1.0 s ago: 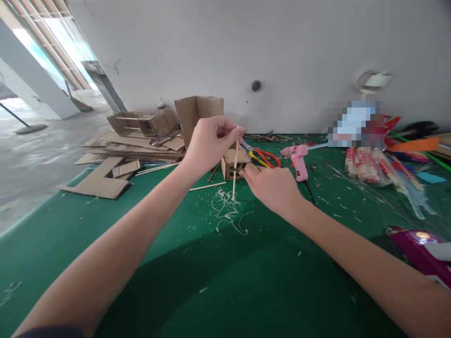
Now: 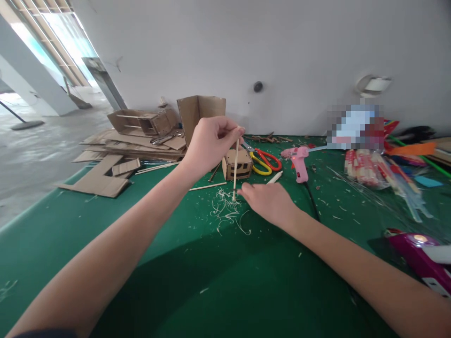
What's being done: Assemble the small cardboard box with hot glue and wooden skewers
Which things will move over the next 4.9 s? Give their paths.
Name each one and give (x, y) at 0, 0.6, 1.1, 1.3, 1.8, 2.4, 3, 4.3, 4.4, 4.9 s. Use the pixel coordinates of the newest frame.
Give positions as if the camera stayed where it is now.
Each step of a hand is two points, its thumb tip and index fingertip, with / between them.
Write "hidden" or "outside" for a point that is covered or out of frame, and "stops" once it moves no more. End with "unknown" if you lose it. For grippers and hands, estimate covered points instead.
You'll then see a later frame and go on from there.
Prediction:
small metal craft knife: (238, 192) (242, 175) (240, 182) (246, 162) (245, 164) (243, 178) (241, 179) (242, 175) (240, 180) (239, 192)
right hand: (242, 188)/(251, 192) (246, 179)/(253, 184) (243, 182)/(251, 186) (252, 161)/(258, 164) (248, 168)/(255, 171) (245, 177)/(253, 181) (243, 183)/(252, 186) (245, 174)/(252, 177) (243, 182)/(251, 187) (242, 187)/(250, 190)

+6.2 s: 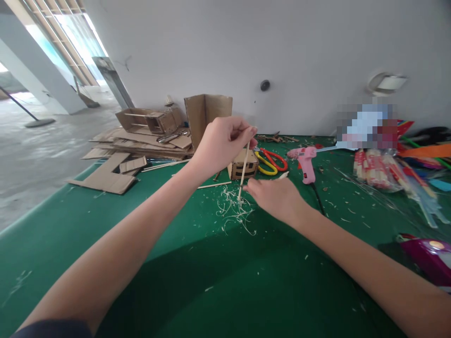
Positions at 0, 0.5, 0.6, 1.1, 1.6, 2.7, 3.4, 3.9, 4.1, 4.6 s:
small metal craft knife: (244, 187) (244, 191) (244, 191) (244, 197) (248, 173) (246, 190) (249, 169) (246, 183) (249, 166) (244, 188)
right hand: (245, 186)/(255, 189) (247, 187)/(257, 192) (247, 189)/(256, 193) (249, 190)/(259, 194) (250, 177)/(258, 179) (247, 187)/(255, 193) (250, 171)/(256, 176) (247, 183)/(256, 188) (250, 170)/(257, 175) (245, 186)/(257, 193)

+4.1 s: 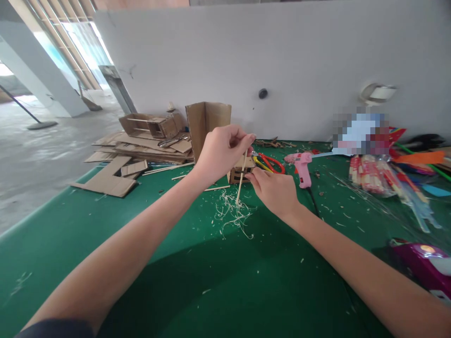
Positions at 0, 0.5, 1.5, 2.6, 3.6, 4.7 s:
small metal craft knife: (247, 173) (242, 193) (245, 182) (245, 180) (239, 199) (241, 192)
right hand: (248, 177)/(255, 181) (243, 191)/(254, 198) (247, 182)/(255, 188) (247, 179)/(254, 188) (243, 190)/(253, 198) (243, 190)/(252, 194)

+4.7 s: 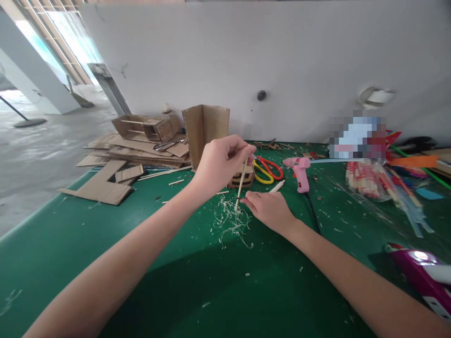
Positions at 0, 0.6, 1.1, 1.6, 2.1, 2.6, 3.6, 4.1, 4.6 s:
wooden skewer: (242, 179) (242, 177) (241, 175) (240, 178) (240, 178) (239, 179) (248, 176) (237, 169) (242, 173)
small metal craft knife: (240, 200) (244, 190) (239, 203) (241, 195) (241, 194) (240, 208) (280, 166) (262, 186) (247, 183)
left hand: (252, 147)/(252, 161) (252, 146)/(250, 160) (247, 144)/(247, 155) (248, 146)/(245, 159) (250, 147)/(245, 160) (247, 144)/(247, 157) (236, 177)/(234, 185) (222, 135)/(218, 141) (247, 147)/(246, 156)
right hand: (242, 198)/(251, 202) (246, 190)/(253, 196) (241, 199)/(252, 202) (241, 197)/(253, 201) (242, 197)/(255, 203) (243, 202)/(254, 207) (267, 171)/(269, 175) (253, 188)/(253, 197) (252, 184)/(257, 186)

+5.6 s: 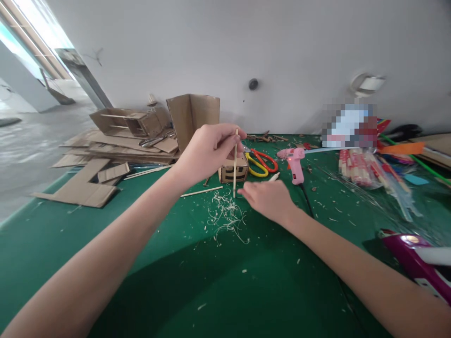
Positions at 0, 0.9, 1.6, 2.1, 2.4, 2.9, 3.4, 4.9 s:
small metal craft knife: (239, 192) (241, 178) (235, 197) (236, 191) (235, 195) (236, 197) (240, 176) (239, 177)
right hand: (241, 187)/(252, 192) (242, 180)/(253, 185) (238, 191)/(249, 196) (237, 190)/(249, 196) (237, 190)/(248, 195) (236, 192)/(249, 198) (241, 182)/(253, 188) (241, 176)/(252, 182)

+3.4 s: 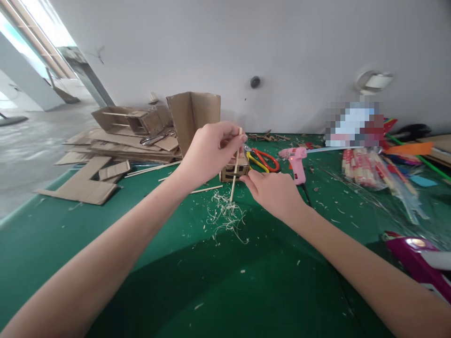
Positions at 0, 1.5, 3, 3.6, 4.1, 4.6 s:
wooden skewer: (236, 165) (236, 165) (234, 163) (232, 161) (229, 158) (232, 161)
small metal craft knife: (240, 176) (238, 176) (234, 196) (237, 178) (232, 193) (236, 179)
left hand: (244, 138)/(243, 148) (245, 138)/(241, 148) (241, 137)/(236, 150) (242, 138)/(233, 150) (238, 135)/(226, 147) (241, 136)/(226, 148)
right hand: (241, 181)/(253, 187) (241, 175)/(252, 181) (235, 193)/(249, 197) (239, 181)/(249, 187) (235, 187)/(248, 193) (236, 182)/(248, 187)

